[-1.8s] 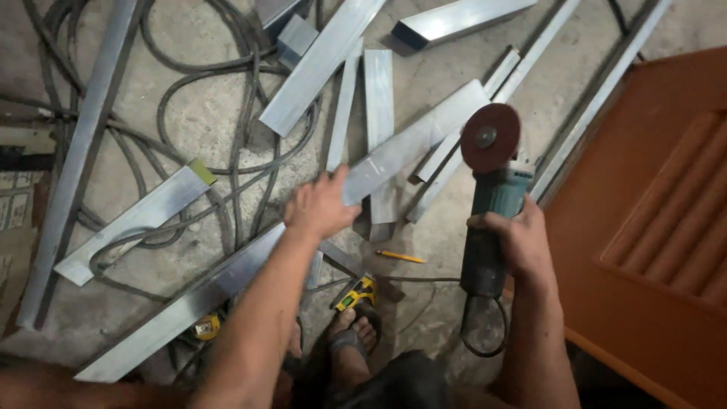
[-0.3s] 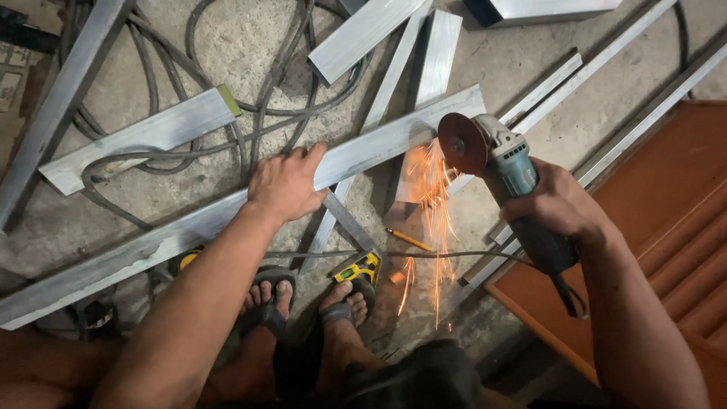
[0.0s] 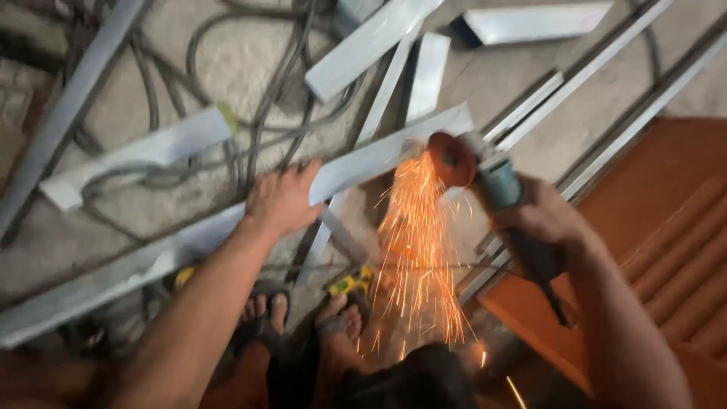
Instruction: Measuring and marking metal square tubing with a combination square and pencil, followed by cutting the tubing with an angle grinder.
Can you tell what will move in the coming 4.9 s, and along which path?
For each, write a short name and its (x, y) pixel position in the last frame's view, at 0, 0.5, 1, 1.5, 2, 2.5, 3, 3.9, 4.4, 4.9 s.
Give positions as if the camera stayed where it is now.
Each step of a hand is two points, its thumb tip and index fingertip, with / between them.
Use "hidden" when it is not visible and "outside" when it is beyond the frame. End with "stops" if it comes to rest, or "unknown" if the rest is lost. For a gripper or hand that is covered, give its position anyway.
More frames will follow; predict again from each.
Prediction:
teal angle grinder: (502, 193) (502, 190) (496, 184) (497, 181) (493, 176) (493, 173) (490, 164) (500, 186) (498, 177) (497, 177)
right hand: (490, 226)/(491, 207) (498, 211)/(491, 187) (494, 212)/(491, 192) (493, 210)/(492, 195) (491, 212)/(486, 190) (487, 203)/(483, 182) (480, 196)/(483, 177) (490, 209)/(494, 201) (492, 208)/(486, 193) (490, 205)/(486, 181)

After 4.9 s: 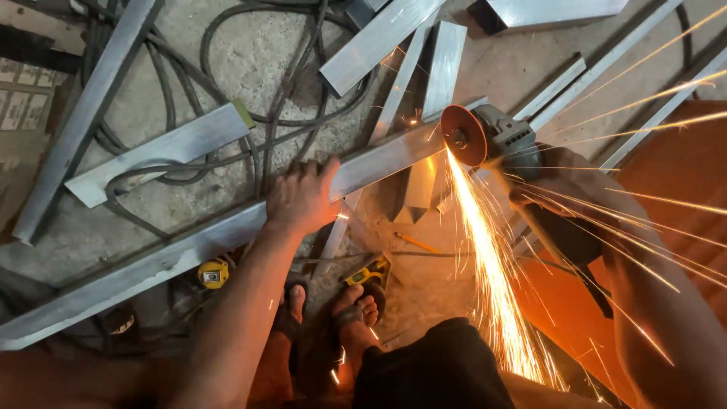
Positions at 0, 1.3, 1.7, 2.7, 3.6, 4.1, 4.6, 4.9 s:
teal angle grinder: (526, 169) (516, 161) (514, 157) (521, 162) (684, 86) (589, 129) (584, 128) (581, 127)
long rectangular metal tube: (260, 219) (260, 218) (259, 220) (254, 219) (277, 212) stops
left hand: (340, 203)/(333, 161) (342, 204)/(336, 159) (343, 203)/(335, 163) (341, 203)/(334, 161) (349, 197)/(341, 158) stops
right hand: (517, 200)/(513, 172) (502, 189)/(501, 180) (506, 192)/(499, 163) (506, 201)/(515, 172) (690, 148)/(701, 77) (601, 168)/(596, 133) (596, 163)/(579, 123) (591, 164)/(577, 124)

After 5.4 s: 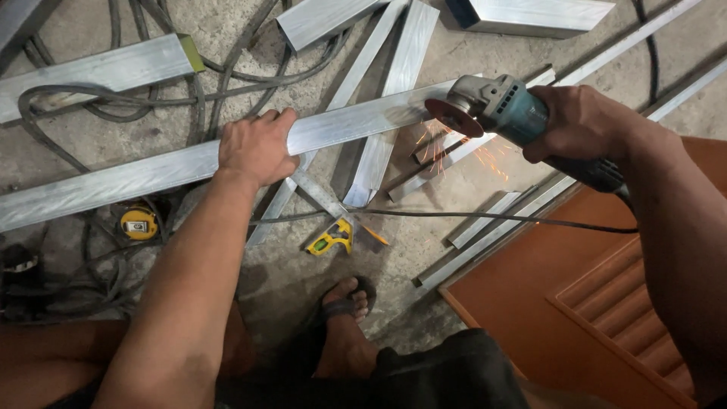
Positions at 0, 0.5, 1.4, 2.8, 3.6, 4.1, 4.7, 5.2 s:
teal angle grinder: (525, 119) (522, 118) (517, 112) (509, 108) (503, 104) (499, 100) (493, 97) (492, 93)
right hand: (531, 157)/(525, 126) (527, 154)/(518, 115) (524, 151)/(509, 118) (513, 150)/(509, 110) (507, 144)/(504, 110) (511, 140)/(488, 106) (492, 132)/(480, 119) (495, 137)/(491, 106)

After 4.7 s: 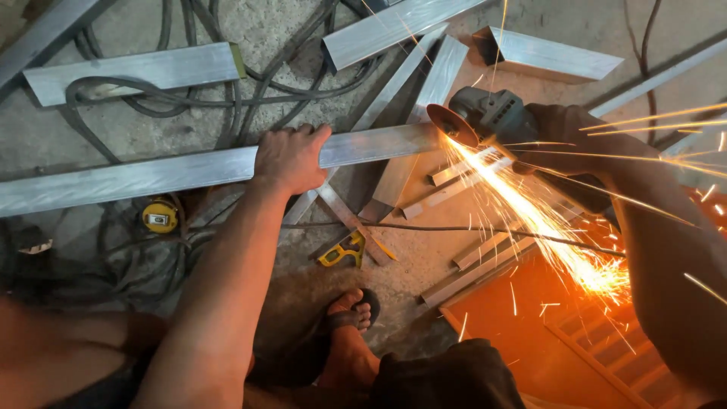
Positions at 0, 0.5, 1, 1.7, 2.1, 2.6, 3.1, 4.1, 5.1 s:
teal angle grinder: (521, 132) (519, 128) (516, 128) (539, 153) (542, 154) (533, 154) (529, 148) (528, 138) (523, 137)
right hand: (518, 164)/(506, 150) (518, 168)/(515, 140) (518, 166)/(519, 130) (537, 185)/(537, 160) (549, 167)/(536, 158) (534, 190)/(532, 159) (525, 177)/(517, 158) (529, 180)/(519, 152) (527, 174)/(517, 144)

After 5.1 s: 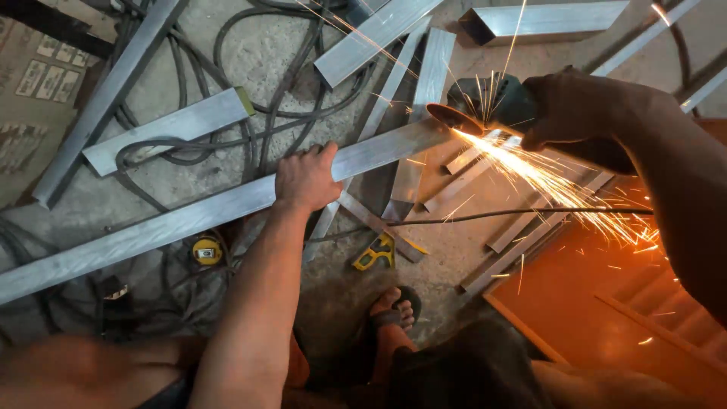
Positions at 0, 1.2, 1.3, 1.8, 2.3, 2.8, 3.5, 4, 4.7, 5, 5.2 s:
teal angle grinder: (521, 108) (516, 101) (513, 101) (509, 100) (507, 98) (547, 112) (638, 167) (563, 168) (535, 176) stops
long rectangular metal tube: (267, 192) (267, 192) (268, 193) (268, 192) (268, 191) (265, 194) (318, 179) (295, 180) (282, 187) stops
left hand: (341, 182)/(332, 149) (343, 182)/(334, 150) (343, 182)/(334, 153) (342, 181)/(332, 151) (342, 181)/(333, 151) (343, 183)/(334, 150) (385, 149)/(393, 136) (372, 170)/(369, 139) stops
right hand: (532, 144)/(519, 116) (504, 138)/(501, 109) (489, 133)/(491, 119) (511, 132)/(507, 109) (503, 131)/(504, 114) (554, 152)/(552, 107) (614, 185)/(633, 152) (539, 193)/(563, 155) (498, 203)/(543, 169) (503, 202)/(543, 170) (504, 200)/(542, 170)

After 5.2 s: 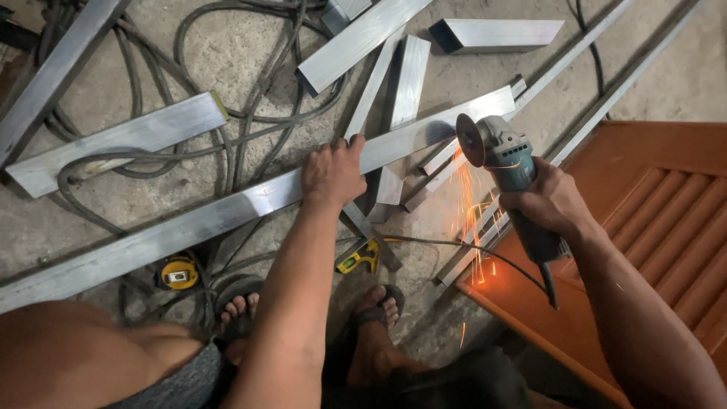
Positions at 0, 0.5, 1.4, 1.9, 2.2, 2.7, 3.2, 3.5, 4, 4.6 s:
teal angle grinder: (516, 178) (517, 174) (517, 166) (511, 167) (509, 165) (508, 160) (507, 150) (505, 146) (514, 166) (514, 165)
right hand: (489, 202)/(514, 172) (498, 193)/(513, 170) (505, 191)/(513, 177) (501, 193)/(512, 171) (498, 192)/(507, 173) (497, 185)/(500, 161) (495, 177)/(501, 153) (491, 174)/(497, 155) (499, 193)/(505, 176) (500, 190)/(513, 172)

